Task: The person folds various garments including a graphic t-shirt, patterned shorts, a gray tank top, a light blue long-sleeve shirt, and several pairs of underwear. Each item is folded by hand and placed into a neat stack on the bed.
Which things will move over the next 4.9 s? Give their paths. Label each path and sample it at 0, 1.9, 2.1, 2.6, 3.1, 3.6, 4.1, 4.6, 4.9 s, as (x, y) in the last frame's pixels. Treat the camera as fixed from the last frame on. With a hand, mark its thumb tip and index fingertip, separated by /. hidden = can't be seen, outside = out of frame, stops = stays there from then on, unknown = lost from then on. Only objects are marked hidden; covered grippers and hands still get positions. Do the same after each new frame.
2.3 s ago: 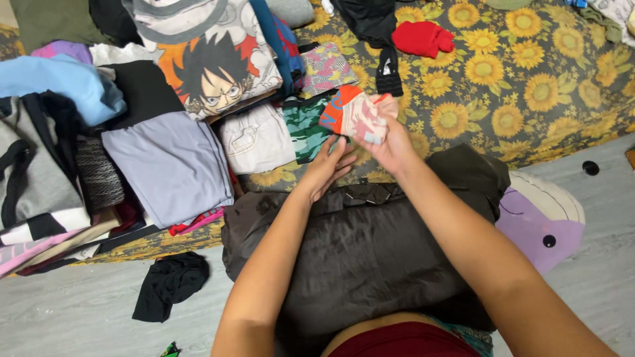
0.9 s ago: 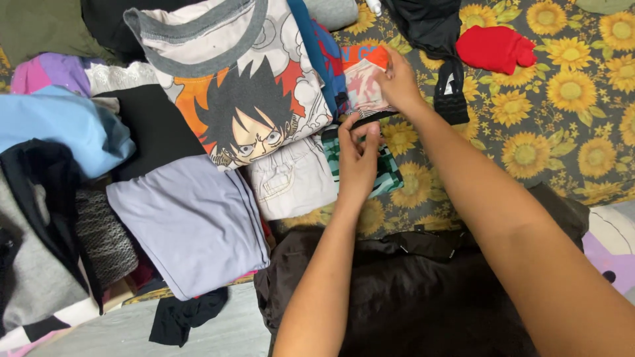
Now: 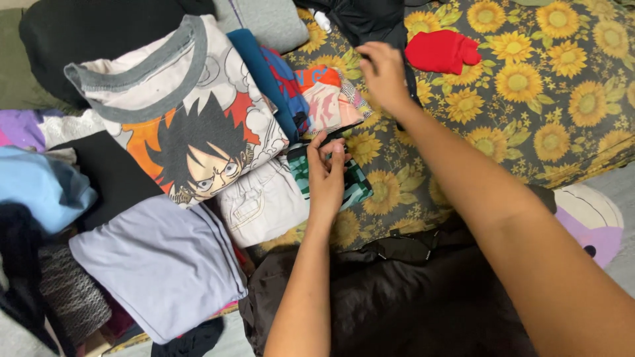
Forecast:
pink patterned child's pants: hidden hidden (481, 64) (436, 224) (442, 239) (482, 281) (473, 274) (496, 336) (475, 299)
left hand: (338, 147)/(326, 133) (375, 194)/(371, 181) (372, 191)/(368, 175) (421, 201)/(399, 166) (403, 197)/(400, 186) (460, 240)/(462, 209) (450, 237)/(448, 210) (547, 315)/(537, 281) (443, 307)/(422, 276)

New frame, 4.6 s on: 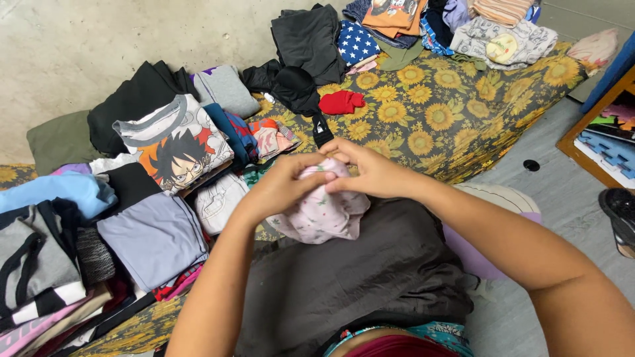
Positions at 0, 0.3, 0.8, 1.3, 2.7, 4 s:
pink patterned child's pants: (323, 206) (325, 202) (301, 181) (307, 126) (321, 167) (332, 179)
left hand: (330, 178)/(333, 170) (291, 192)/(284, 183) (210, 184)/(204, 183) (267, 93)/(264, 78) (281, 219)/(269, 208) (291, 176)/(283, 165)
right hand: (329, 191)/(318, 159) (352, 176)/(350, 167) (417, 144)/(413, 138) (441, 71)/(424, 75) (362, 179)/(366, 165) (304, 167)/(288, 162)

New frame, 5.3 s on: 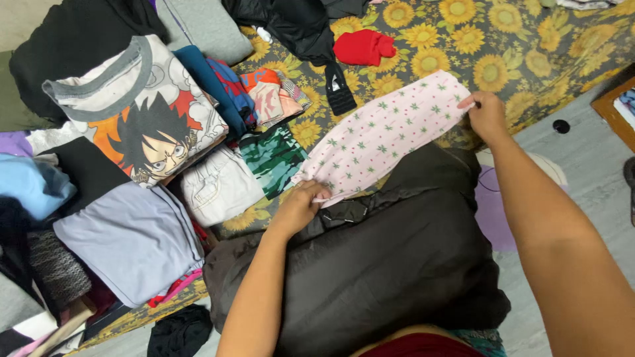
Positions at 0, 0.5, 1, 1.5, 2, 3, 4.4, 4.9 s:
pink patterned child's pants: (382, 134) (380, 135) (374, 139) (361, 150) (362, 149) (334, 163) (240, 157) (221, 173)
left hand: (316, 204)/(326, 195) (325, 213)/(330, 202) (324, 199)/(321, 181) (326, 198)/(323, 181) (325, 199)/(323, 183) (307, 172)/(314, 164) (217, 168)/(202, 156) (208, 192)/(165, 184)
right hand: (477, 108)/(461, 103) (476, 97)/(468, 97) (436, 94)/(439, 83) (400, 128)/(400, 108) (410, 122)/(425, 97) (330, 190)/(323, 175) (338, 192)/(338, 162) (337, 195)/(334, 167)

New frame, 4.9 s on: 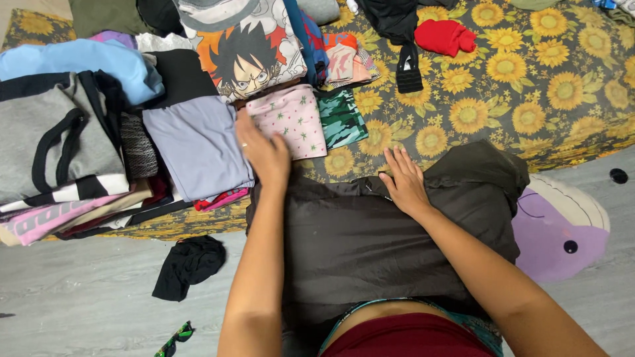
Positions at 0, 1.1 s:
left hand: (275, 134)/(246, 114) (293, 120)/(268, 110)

